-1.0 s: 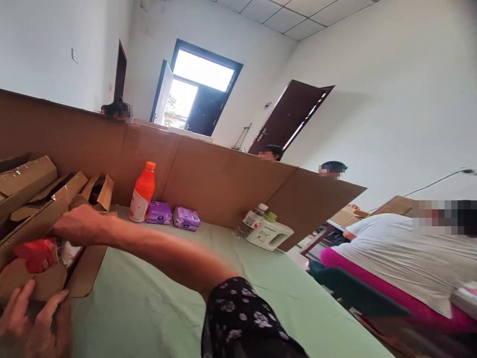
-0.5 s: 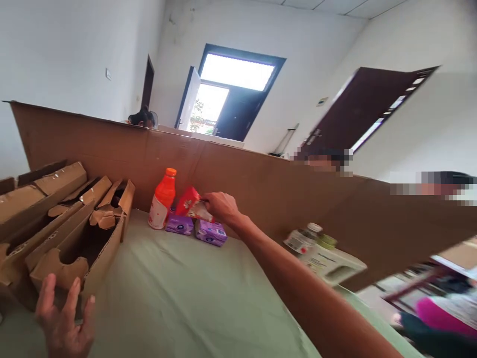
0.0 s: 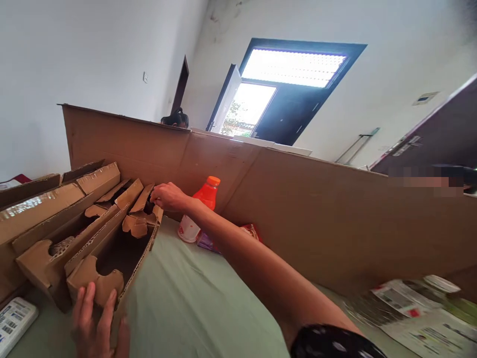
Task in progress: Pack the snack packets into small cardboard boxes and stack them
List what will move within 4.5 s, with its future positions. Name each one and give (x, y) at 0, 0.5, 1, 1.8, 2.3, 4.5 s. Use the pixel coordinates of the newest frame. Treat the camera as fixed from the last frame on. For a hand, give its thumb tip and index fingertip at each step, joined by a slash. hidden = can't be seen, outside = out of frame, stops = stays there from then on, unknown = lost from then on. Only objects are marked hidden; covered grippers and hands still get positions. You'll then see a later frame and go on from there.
small red snack packet: hidden hidden hidden (222, 234) (236, 269) (240, 264)
left hand: (120, 308)/(113, 293) (117, 312)/(113, 291) (117, 306)/(117, 297) (122, 306)/(110, 294) (77, 313)/(63, 282) (252, 339)/outside
right hand: (158, 203)/(151, 207) (151, 211)/(152, 210) unknown

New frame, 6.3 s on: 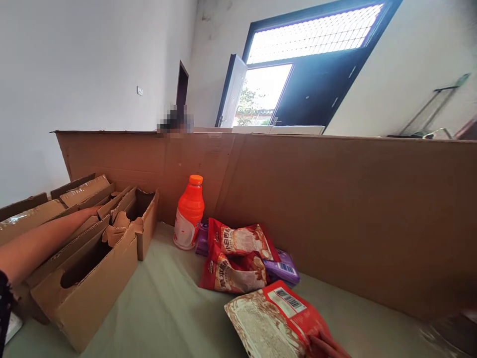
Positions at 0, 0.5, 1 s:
flat red and beige snack pouch: hidden (275, 334) (263, 321)
small red snack packet: hidden (107, 186) (241, 258)

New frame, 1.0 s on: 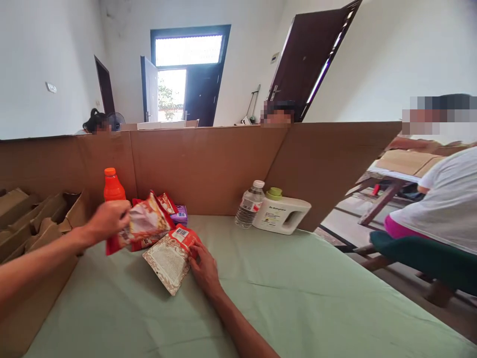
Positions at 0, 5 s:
small red snack packet: (140, 223) (174, 232)
left hand: (133, 215)/(128, 213) (91, 198)/(94, 193)

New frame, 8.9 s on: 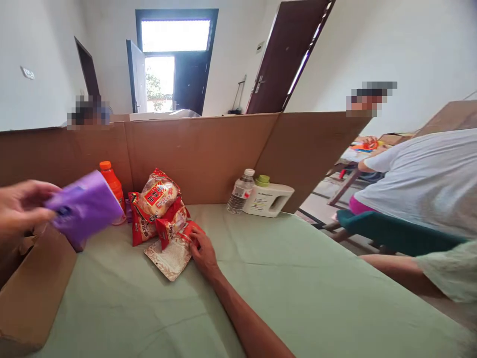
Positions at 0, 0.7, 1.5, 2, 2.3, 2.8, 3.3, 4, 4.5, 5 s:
narrow brown cardboard box: (34, 288) (34, 288) (34, 288) (21, 301) (88, 330) outside (148, 350) (147, 345) outside (141, 357)
purple tissue pack: (84, 207) (153, 259) (159, 258) (159, 258) (159, 258) (159, 258) (159, 258) (186, 230) (148, 353) outside
left hand: (61, 212)/(62, 198) (135, 253)/(137, 235) (148, 275)/(135, 254) (7, 317)/(12, 285) outside outside outside/(85, 313) outside/(92, 315) outside/(97, 319) outside/(97, 322)
right hand: (191, 242)/(187, 236) (192, 241)/(188, 235) (196, 244)/(191, 240) (197, 247)/(195, 242) (202, 248)/(199, 241) (208, 321)/(200, 303) (189, 292)/(181, 287) (182, 250)/(183, 213) outside/(140, 338) outside/(126, 345)

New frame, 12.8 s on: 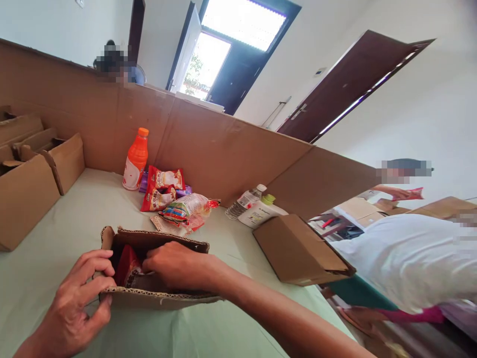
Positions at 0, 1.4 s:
small red snack packet: (130, 266) (159, 269)
left hand: (106, 285)/(116, 294) (118, 286)/(125, 278)
right hand: (156, 274)/(149, 276) (199, 250)/(185, 237)

